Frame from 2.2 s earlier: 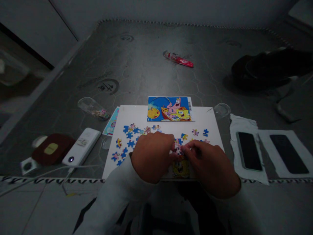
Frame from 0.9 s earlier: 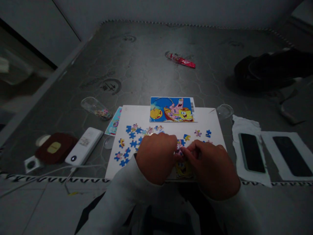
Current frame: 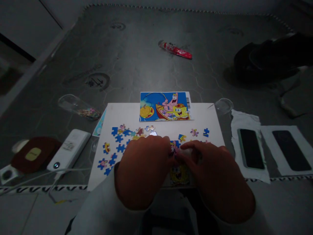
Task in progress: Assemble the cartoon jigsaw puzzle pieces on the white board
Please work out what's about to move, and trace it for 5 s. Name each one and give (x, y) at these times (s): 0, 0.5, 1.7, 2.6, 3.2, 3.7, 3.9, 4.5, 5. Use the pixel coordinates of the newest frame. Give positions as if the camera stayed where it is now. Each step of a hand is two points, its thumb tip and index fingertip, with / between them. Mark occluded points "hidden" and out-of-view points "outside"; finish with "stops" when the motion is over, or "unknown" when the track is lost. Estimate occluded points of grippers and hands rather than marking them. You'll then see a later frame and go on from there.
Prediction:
left hand: (173, 156)/(163, 155) (171, 156)/(163, 155) (171, 150)/(163, 146) (171, 146)/(162, 148) (172, 149)/(165, 149) (174, 153)/(179, 159) (169, 151)/(173, 159) (159, 128)/(155, 134) (127, 138)/(130, 139)
right hand: (179, 152)/(180, 150) (178, 154)/(181, 155) (191, 149)/(189, 149) (206, 166)/(177, 144) (202, 157)/(188, 143) (197, 155)/(194, 161) (192, 156)/(191, 161) (217, 142)/(216, 146) (217, 143)/(217, 147)

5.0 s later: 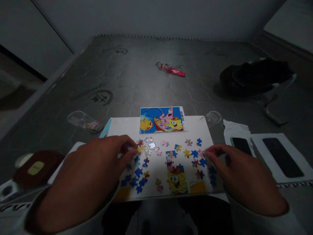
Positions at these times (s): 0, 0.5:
left hand: (129, 149)/(132, 150) (116, 151)/(120, 149)
right hand: (208, 152)/(209, 155) (191, 158)/(195, 160)

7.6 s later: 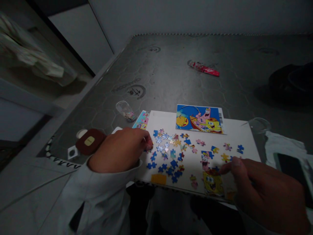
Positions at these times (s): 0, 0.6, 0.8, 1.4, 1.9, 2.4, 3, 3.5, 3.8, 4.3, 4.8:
left hand: (146, 146)/(149, 149) (151, 147)/(145, 144) (151, 149)/(145, 146) (146, 128)/(146, 130) (160, 127)/(158, 127) (161, 131)/(161, 130) (169, 139)/(161, 139) (174, 150)/(175, 144) (176, 154)/(179, 150) (179, 157)/(181, 155) (179, 157)/(185, 151)

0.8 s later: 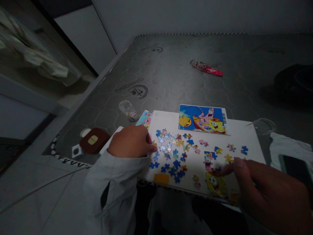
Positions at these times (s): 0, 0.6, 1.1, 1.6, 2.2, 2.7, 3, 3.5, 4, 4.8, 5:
left hand: (153, 149)/(148, 146) (148, 127)/(149, 130) (162, 127)/(160, 126) (164, 131)/(163, 129) (171, 139)/(164, 138) (177, 149)/(178, 144) (178, 154)/(181, 150) (182, 157)/(183, 155) (181, 157)/(187, 151) (182, 158)/(184, 152) (181, 157)/(183, 153)
right hand: (236, 164)/(223, 172) (237, 164)/(226, 172) (237, 165)/(225, 172) (240, 167)/(229, 172) stops

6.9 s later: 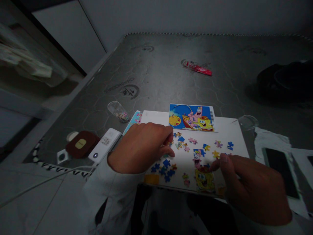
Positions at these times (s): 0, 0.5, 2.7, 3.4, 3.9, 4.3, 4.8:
left hand: (171, 151)/(166, 145) (170, 154)/(165, 147) (161, 146)/(172, 148) (172, 151)/(179, 154) (174, 150)/(175, 151) (173, 150)/(176, 154) (173, 152)/(177, 154)

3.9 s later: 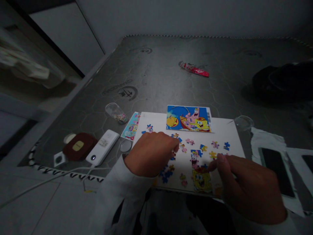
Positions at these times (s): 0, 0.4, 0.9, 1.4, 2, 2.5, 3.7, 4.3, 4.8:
left hand: (171, 152)/(173, 152) (170, 151)/(174, 155) (170, 153)/(174, 155) (171, 157)/(173, 156) (169, 157)/(173, 156) (167, 154)/(174, 155) (146, 149)/(148, 146) (144, 147)/(144, 146) (148, 137)/(140, 141)

